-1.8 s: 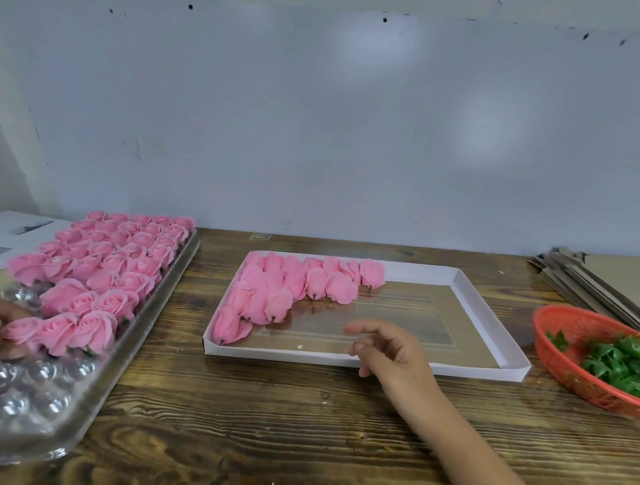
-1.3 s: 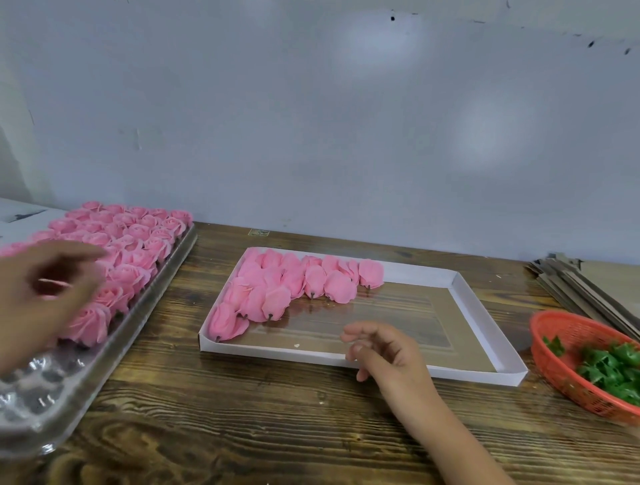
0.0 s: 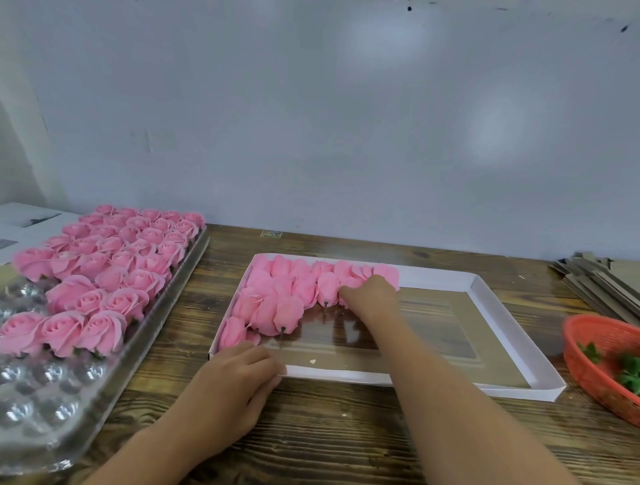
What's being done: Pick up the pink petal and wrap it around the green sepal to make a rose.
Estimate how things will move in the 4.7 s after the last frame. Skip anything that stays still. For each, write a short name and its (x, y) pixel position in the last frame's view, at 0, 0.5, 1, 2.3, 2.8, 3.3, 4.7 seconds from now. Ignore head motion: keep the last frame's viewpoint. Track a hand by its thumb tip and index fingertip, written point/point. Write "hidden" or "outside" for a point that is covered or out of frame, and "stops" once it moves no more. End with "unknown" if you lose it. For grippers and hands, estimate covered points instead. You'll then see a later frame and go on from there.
pink rose head: (350, 287) (364, 294) (355, 311) (328, 326) (332, 327) (356, 329) (369, 334)
left hand: (279, 381)/(285, 383) (269, 381)/(292, 365) (396, 317)/(398, 306) (356, 298)/(372, 314) (356, 298)/(373, 318) (384, 334)/(378, 314) (374, 343)/(378, 312)
right hand: (347, 293)/(352, 291) (365, 298)/(362, 295) (353, 338)/(366, 319) (340, 338)/(324, 331) (343, 330)/(323, 332) (378, 302)/(357, 343) (404, 296)/(396, 309)

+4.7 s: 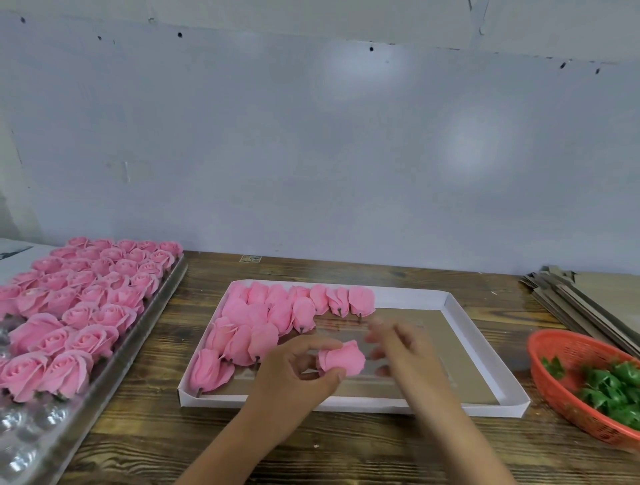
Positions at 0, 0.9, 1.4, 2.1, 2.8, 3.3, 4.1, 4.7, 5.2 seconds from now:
pink rose head: (342, 359) (342, 360) (342, 359) (340, 357) (337, 355) (341, 358) (326, 350) (324, 346) (321, 344)
green sepal: (553, 367) (546, 327) (543, 307) (404, 324) (385, 347) (364, 355) (345, 341) stops
left hand: (343, 370)/(344, 339) (345, 369)/(346, 339) (346, 368)/(345, 338) (343, 368)/(342, 338) (341, 364)/(339, 332) (345, 367)/(344, 338) (332, 359)/(330, 335) (328, 353)/(328, 330) (329, 349)/(328, 327)
right hand: (372, 321)/(364, 334) (550, 366)/(553, 371) (519, 311)/(518, 303) (388, 319)/(403, 330) (390, 349)/(370, 343) (362, 363)/(342, 344) (353, 352)/(340, 334) (347, 355)/(340, 333) (351, 350)/(340, 334)

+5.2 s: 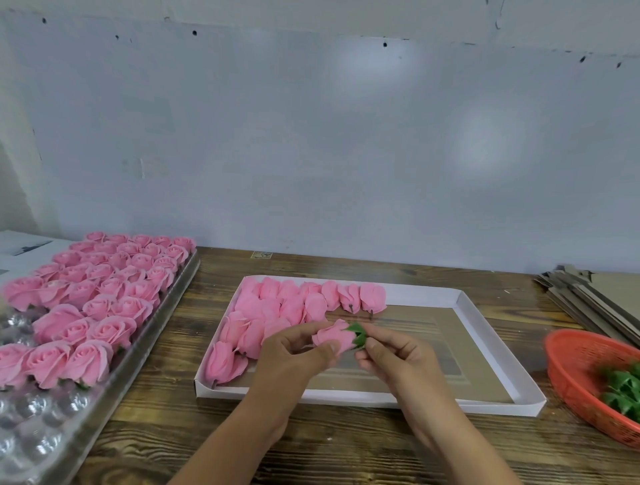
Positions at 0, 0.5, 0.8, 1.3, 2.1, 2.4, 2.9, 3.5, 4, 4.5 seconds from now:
pink rose head: (335, 338) (336, 341) (334, 344) (334, 339) (337, 345) (338, 348) (337, 341) (333, 342) (344, 345) (349, 348)
green sepal: (356, 335) (358, 338) (357, 340) (357, 334) (354, 349) (354, 352) (353, 343) (349, 359) (349, 366) hidden
left hand: (343, 343)/(341, 322) (341, 347)/(342, 326) (339, 341)/(343, 325) (340, 342)/(341, 322) (349, 358)/(337, 322) (349, 365)/(336, 325) (345, 355)/(339, 319) (352, 364)/(332, 300) (350, 366)/(324, 288) (354, 371)/(326, 292)
right hand: (364, 345)/(353, 329) (366, 342)/(357, 335) (364, 344)/(354, 333) (358, 348)/(358, 330) (360, 348)/(348, 343) (358, 352)/(350, 349) (367, 348)/(356, 346) (340, 374)/(342, 357) (365, 347)/(337, 350) (349, 366)/(333, 353)

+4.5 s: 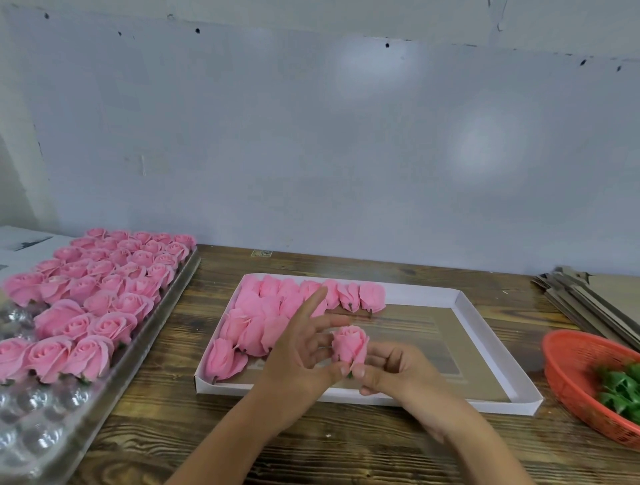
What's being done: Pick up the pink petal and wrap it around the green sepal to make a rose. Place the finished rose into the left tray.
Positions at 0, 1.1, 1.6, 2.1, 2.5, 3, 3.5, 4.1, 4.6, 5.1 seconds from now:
pink rose head: (349, 346) (345, 354) (354, 348) (339, 370) (331, 368) (347, 338) (349, 336) (347, 343) (302, 323) hidden
left hand: (353, 368)/(327, 290) (361, 347)/(357, 314) (351, 344)/(363, 320) (347, 341)/(363, 345) (359, 370)/(365, 367) (370, 369)/(351, 309) (364, 361)/(342, 303) (361, 371)/(350, 314) (319, 357)/(305, 305) unknown
right hand: (348, 364)/(333, 351) (339, 373)/(332, 347) (340, 361)/(333, 342) (338, 381)/(332, 371) (327, 387)/(320, 371) (339, 362)/(333, 343) (341, 358)/(336, 330) (335, 366)/(336, 340) (347, 356)/(351, 327) unknown

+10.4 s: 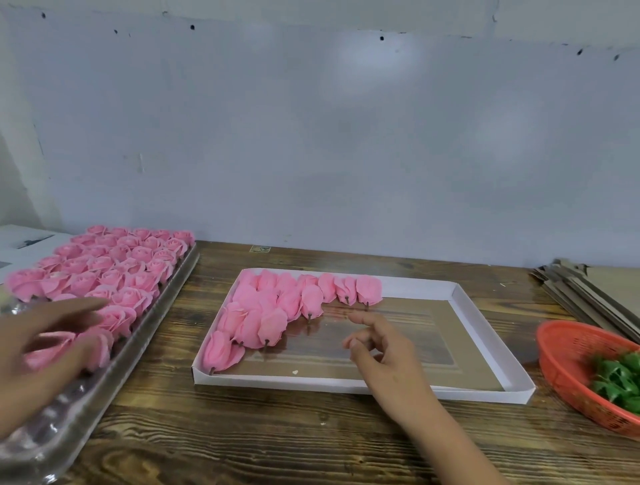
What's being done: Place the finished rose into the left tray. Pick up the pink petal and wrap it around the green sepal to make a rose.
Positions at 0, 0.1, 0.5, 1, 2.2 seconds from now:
right hand: (351, 342)/(344, 318) (350, 341)/(344, 319) (357, 338)/(350, 325) (374, 317)/(379, 320) (368, 303)/(376, 296)

